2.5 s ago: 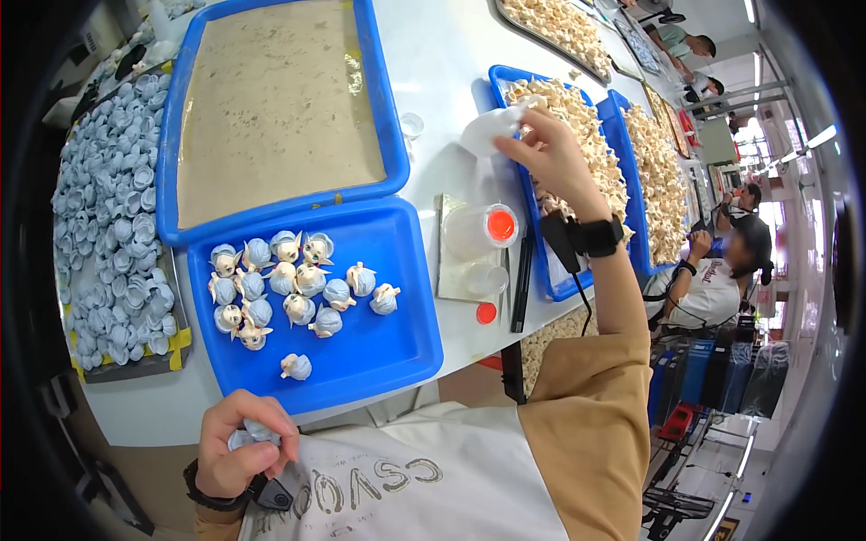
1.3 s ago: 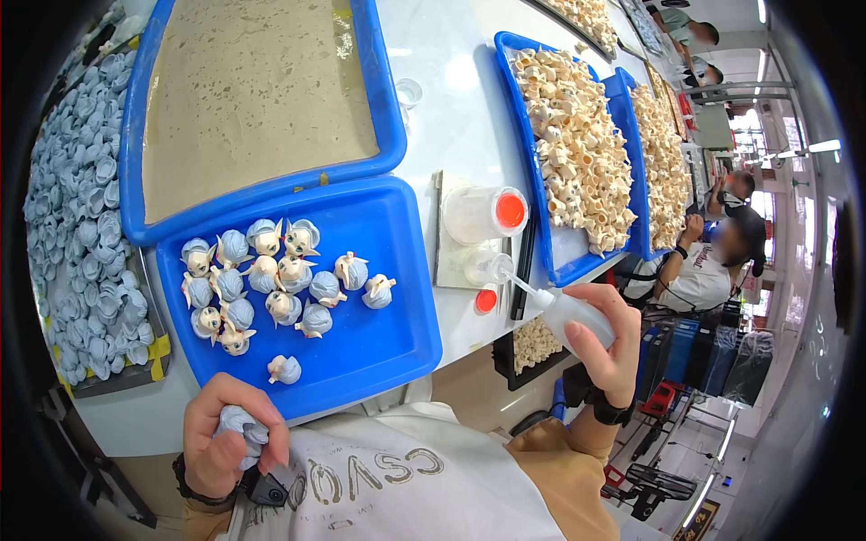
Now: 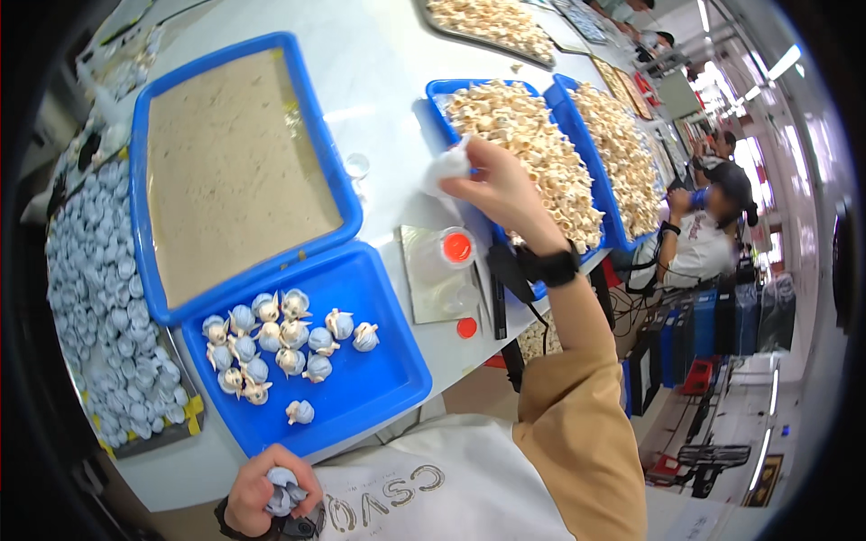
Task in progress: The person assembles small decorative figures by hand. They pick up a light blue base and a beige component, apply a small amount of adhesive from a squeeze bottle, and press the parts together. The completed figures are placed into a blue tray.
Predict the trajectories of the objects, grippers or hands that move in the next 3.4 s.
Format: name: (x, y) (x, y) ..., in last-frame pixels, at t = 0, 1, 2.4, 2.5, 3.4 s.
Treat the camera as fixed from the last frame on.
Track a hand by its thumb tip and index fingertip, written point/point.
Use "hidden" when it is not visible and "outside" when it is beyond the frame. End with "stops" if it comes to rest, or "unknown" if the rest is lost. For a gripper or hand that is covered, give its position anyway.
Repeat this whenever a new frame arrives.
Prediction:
translucent squeeze bottle: (451, 168) (426, 167) stops
handful of light blue shell pieces: (283, 491) (286, 471) (275, 468) (277, 465) (281, 463)
beige figure head: hidden (594, 287) (508, 283) (501, 296) (493, 309)
left hand: (258, 479)/(303, 484) (280, 471)/(310, 454) (255, 460)/(288, 442) stops
right hand: (447, 184)/(451, 163) (595, 283)/(601, 281) (512, 276)/(502, 274) (504, 292)/(496, 286) (497, 307)/(489, 297)

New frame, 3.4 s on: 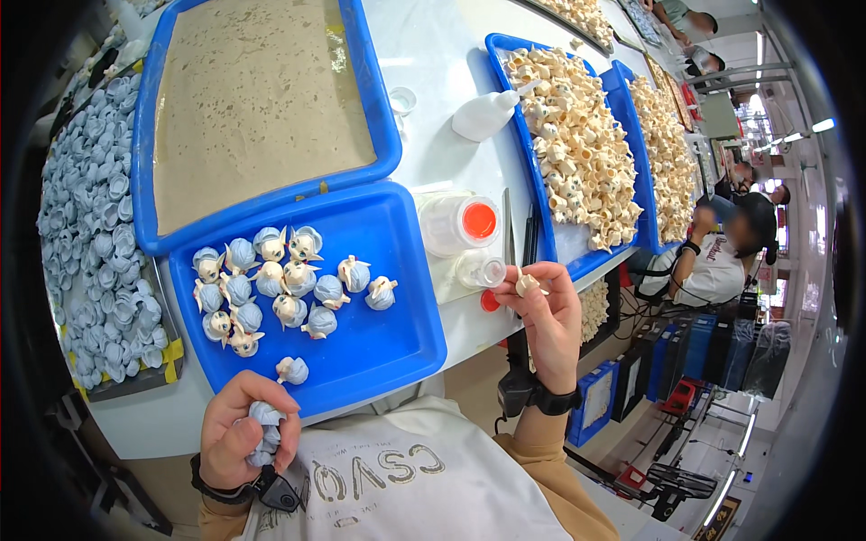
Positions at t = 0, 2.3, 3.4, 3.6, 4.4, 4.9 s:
handful of light blue shell pieces: (265, 431) (270, 416) (292, 421) (290, 414) (286, 465) hidden
beige figure head: (528, 285) (497, 277) (355, 419) (338, 408) (340, 363) hidden
left hand: (241, 425)/(282, 404) (237, 402)/(298, 372) (338, 438)/(334, 388) (331, 425)/(330, 387) (317, 450)/(318, 417) (333, 367)/(332, 340)
right hand: (533, 283)/(526, 271) (502, 281)/(505, 254) (374, 442)/(368, 392) (354, 431)/(341, 386) (367, 384)/(350, 330) (286, 521)/(240, 505)

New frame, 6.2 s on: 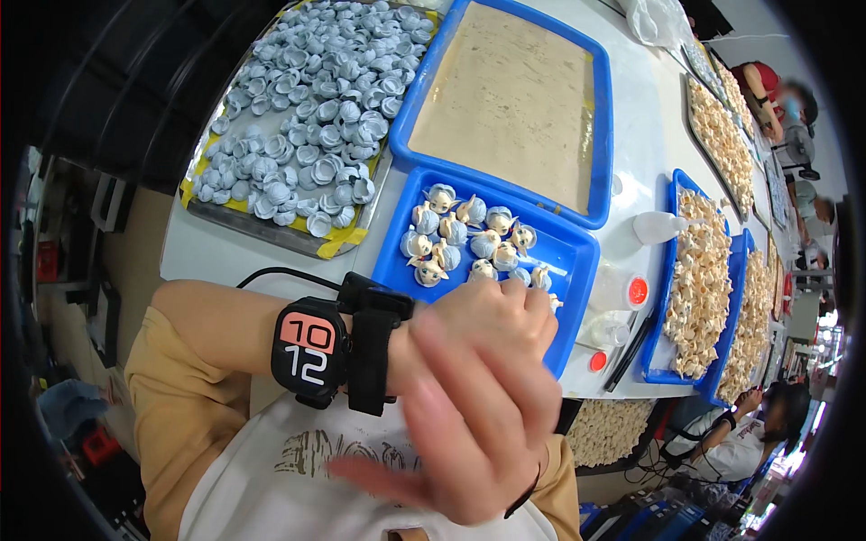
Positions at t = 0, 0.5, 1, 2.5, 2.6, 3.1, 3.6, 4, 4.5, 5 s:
handful of light blue shell pieces: hidden (471, 382) (488, 379) hidden hidden hidden (387, 343) (435, 369) (441, 382) (438, 379)
beige figure head: hidden hidden hidden hidden hidden hidden (681, 361) (535, 419) (480, 373) (650, 366)
left hand: (509, 328)/(513, 316) (504, 392)/(508, 381) (506, 373)/(514, 362) (550, 382)/(566, 336) (541, 383)/(558, 350) (510, 370)/(543, 341) (402, 329)/(428, 335) (455, 398)/(482, 365) (469, 406)/(487, 371) (464, 421)/(471, 374)
right hand: (345, 434)/(397, 352) (277, 423)/(243, 358) (297, 412)/(278, 336) (388, 496)/(398, 455) (327, 432)/(295, 380) (325, 414)/(315, 353) (670, 362)/(682, 356) (530, 427)/(547, 401) (484, 392)/(495, 346) (659, 366)/(655, 356)

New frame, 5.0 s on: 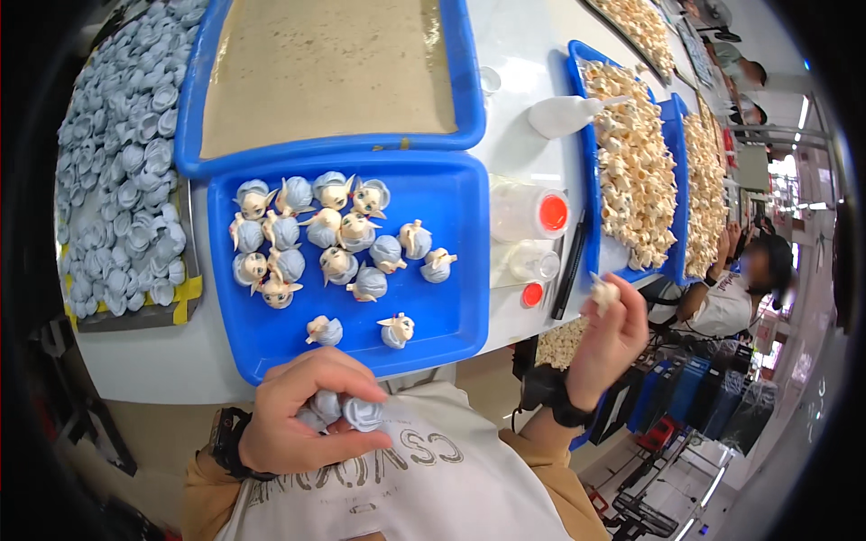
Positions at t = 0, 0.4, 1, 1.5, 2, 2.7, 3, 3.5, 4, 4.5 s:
handful of light blue shell pieces: (341, 411) (311, 390) (320, 403) (319, 404) (318, 400) (345, 406) (330, 406) (161, 386) (277, 377) (318, 398)
beige figure head: (604, 293) (569, 275) (559, 268) (555, 267) (564, 272) (423, 424) (398, 405) (451, 334) (375, 314) (375, 314)
left hand: (389, 443)/(374, 394) (328, 421)/(332, 350) (354, 438)/(327, 371) (358, 436)/(340, 375) (343, 428)/(341, 371) (390, 434)/(388, 375) (382, 428)/(370, 376) (182, 383)/(211, 380) (290, 396)/(273, 294) (329, 411)/(348, 355)
right hand: (615, 295)/(606, 278) (569, 280)/(576, 264) (555, 275)/(575, 256) (552, 276)/(572, 254) (561, 276)/(574, 263) (408, 458)/(427, 405) (393, 439)/(399, 385) (432, 351)/(454, 311) (640, 269)/(653, 249) (642, 264)/(657, 256)

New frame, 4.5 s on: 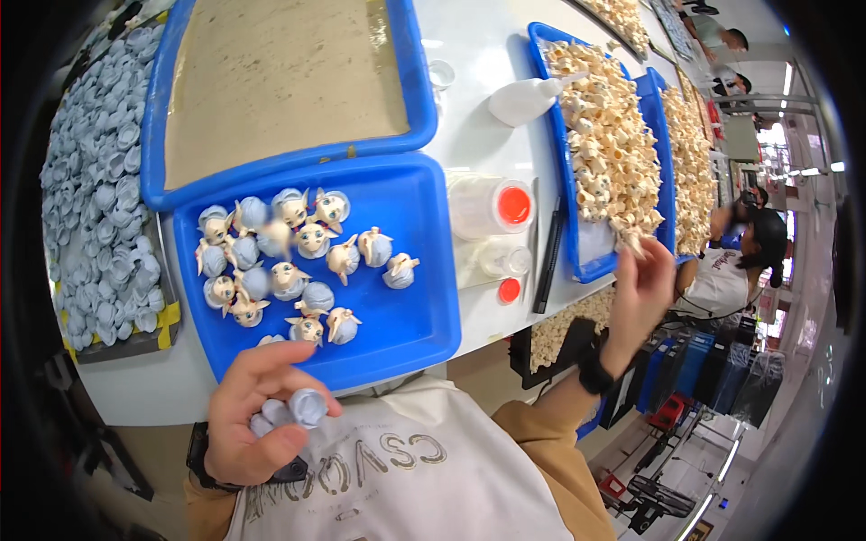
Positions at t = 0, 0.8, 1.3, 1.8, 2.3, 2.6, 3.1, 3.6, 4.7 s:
handful of light blue shell pieces: (288, 413) (334, 421) (325, 434) (317, 435) (301, 427) (297, 425) (296, 424) (299, 421) (277, 414)
beige figure head: (631, 241) (373, 413) (389, 398) (567, 282) (537, 265) (531, 265) (532, 265) (541, 267) (339, 405)
left hand: (298, 425)/(316, 369) (339, 433)/(358, 392) (333, 447)/(358, 399) (328, 450)/(344, 398) (320, 443)/(328, 395) (318, 443)/(328, 393) (318, 443)/(325, 388) (312, 441)/(329, 391) (317, 406)/(324, 363)
right hand: (627, 249)/(643, 239) (365, 425)/(361, 379) (389, 413)/(386, 387) (559, 298)/(608, 266) (536, 278)/(567, 246) (535, 278)/(555, 239) (533, 274)/(552, 252) (540, 279)/(576, 267) (346, 429)/(332, 400)

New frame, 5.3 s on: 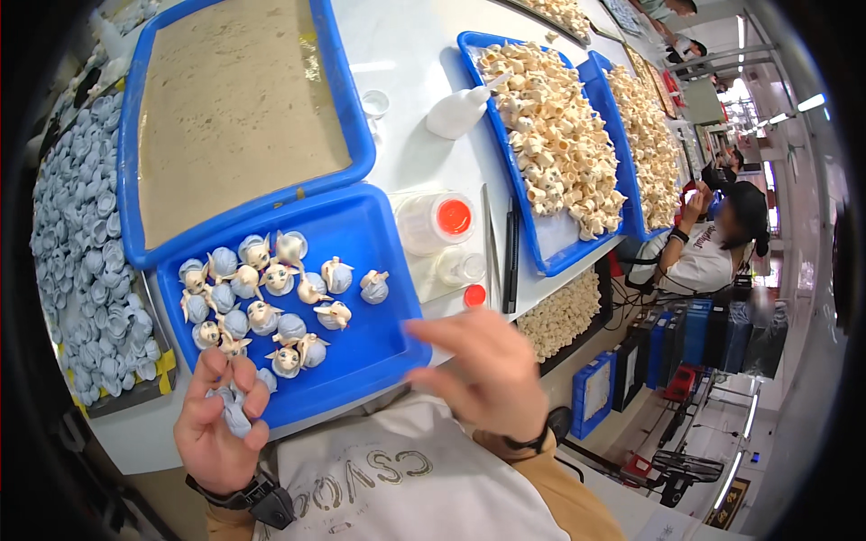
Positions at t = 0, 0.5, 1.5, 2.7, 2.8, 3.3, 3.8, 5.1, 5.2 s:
handful of light blue shell pieces: (233, 408) (238, 407) (322, 413) (281, 413) (281, 411) (287, 422) (286, 418) (214, 419) (209, 418)
beige figure head: hidden (598, 228) (359, 417) (496, 267) (496, 267) (485, 267) (493, 270) (357, 423) (380, 375)
left hand: (210, 394)/(215, 359) (211, 392)/(226, 383) (343, 422)/(359, 405) (291, 425)/(294, 376) (293, 426)/(296, 376) (309, 441)/(300, 386) (309, 435)/(301, 381) (312, 426)/(333, 419) (208, 411)/(203, 371)
right hand: (421, 366)/(428, 317) (592, 228)/(608, 224) (342, 467)/(369, 409) (495, 279)/(506, 253) (493, 279)/(505, 253) (492, 278)/(494, 248) (497, 280)/(505, 256) (336, 437)/(342, 392) (354, 393)/(375, 353)

